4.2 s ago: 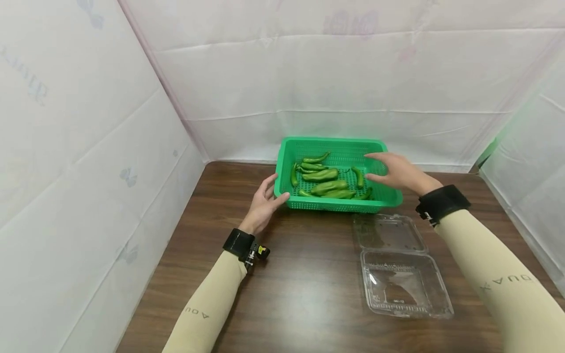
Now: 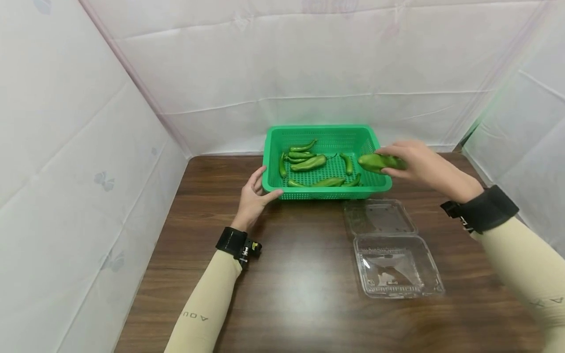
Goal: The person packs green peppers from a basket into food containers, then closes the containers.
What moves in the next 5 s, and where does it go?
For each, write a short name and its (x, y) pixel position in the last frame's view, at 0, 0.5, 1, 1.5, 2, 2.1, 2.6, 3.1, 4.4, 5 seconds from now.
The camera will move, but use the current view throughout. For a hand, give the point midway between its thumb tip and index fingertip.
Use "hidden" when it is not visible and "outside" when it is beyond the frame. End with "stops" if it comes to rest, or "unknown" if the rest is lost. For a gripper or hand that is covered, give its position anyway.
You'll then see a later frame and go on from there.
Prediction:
large thick green pepper: (380, 162) (392, 189) (395, 209) (390, 234) (385, 246) (385, 248) (381, 252) (379, 254) (377, 252) (381, 257)
left hand: (265, 177) (262, 177) (283, 206) (339, 235) (350, 240) (351, 240) (351, 238) (351, 238) (351, 238) (344, 233)
right hand: (373, 165) (385, 192) (388, 213) (383, 237) (378, 250) stops

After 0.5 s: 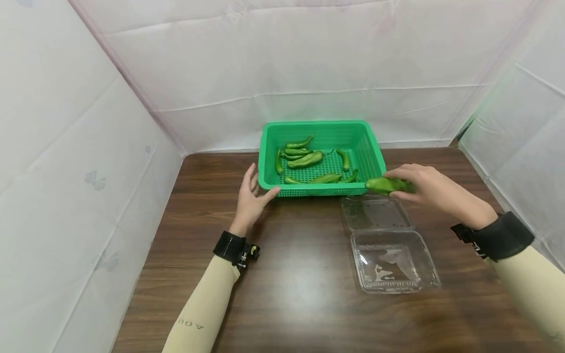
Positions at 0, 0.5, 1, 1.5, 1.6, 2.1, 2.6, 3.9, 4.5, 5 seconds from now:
large thick green pepper: (389, 185) (392, 205) (388, 230) (383, 243) (382, 244) (379, 248) (377, 250) (374, 248) (378, 253) (384, 254)
left hand: (258, 175) (279, 204) (336, 232) (347, 236) (348, 236) (348, 235) (348, 235) (348, 234) (341, 230) (292, 207)
right hand: (382, 188) (385, 209) (380, 233) (375, 246) (375, 248) (374, 249) (372, 251) (372, 251) (374, 250) (377, 233)

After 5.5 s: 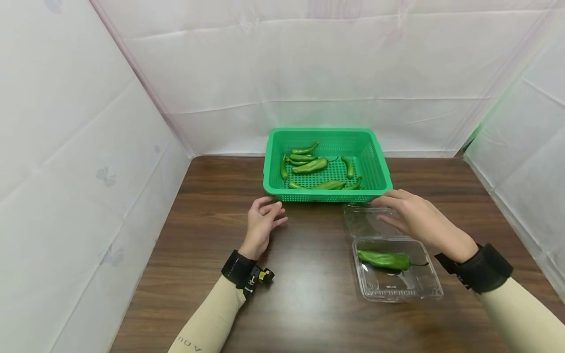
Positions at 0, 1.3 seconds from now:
left hand: (269, 201) (265, 185)
right hand: (371, 215) (327, 170)

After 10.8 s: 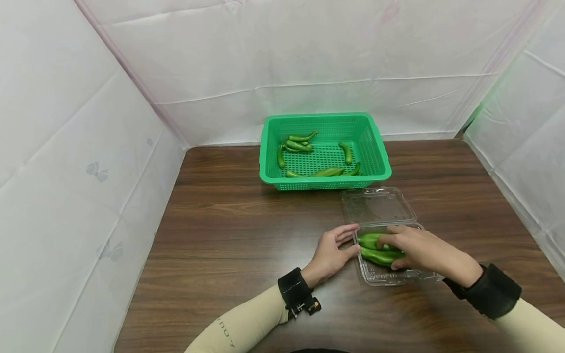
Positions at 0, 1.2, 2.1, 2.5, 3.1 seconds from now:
left hand: (353, 237) (353, 238) (337, 226) (308, 206) (280, 189)
right hand: (380, 260) (379, 262) (375, 253) (363, 221) (347, 181)

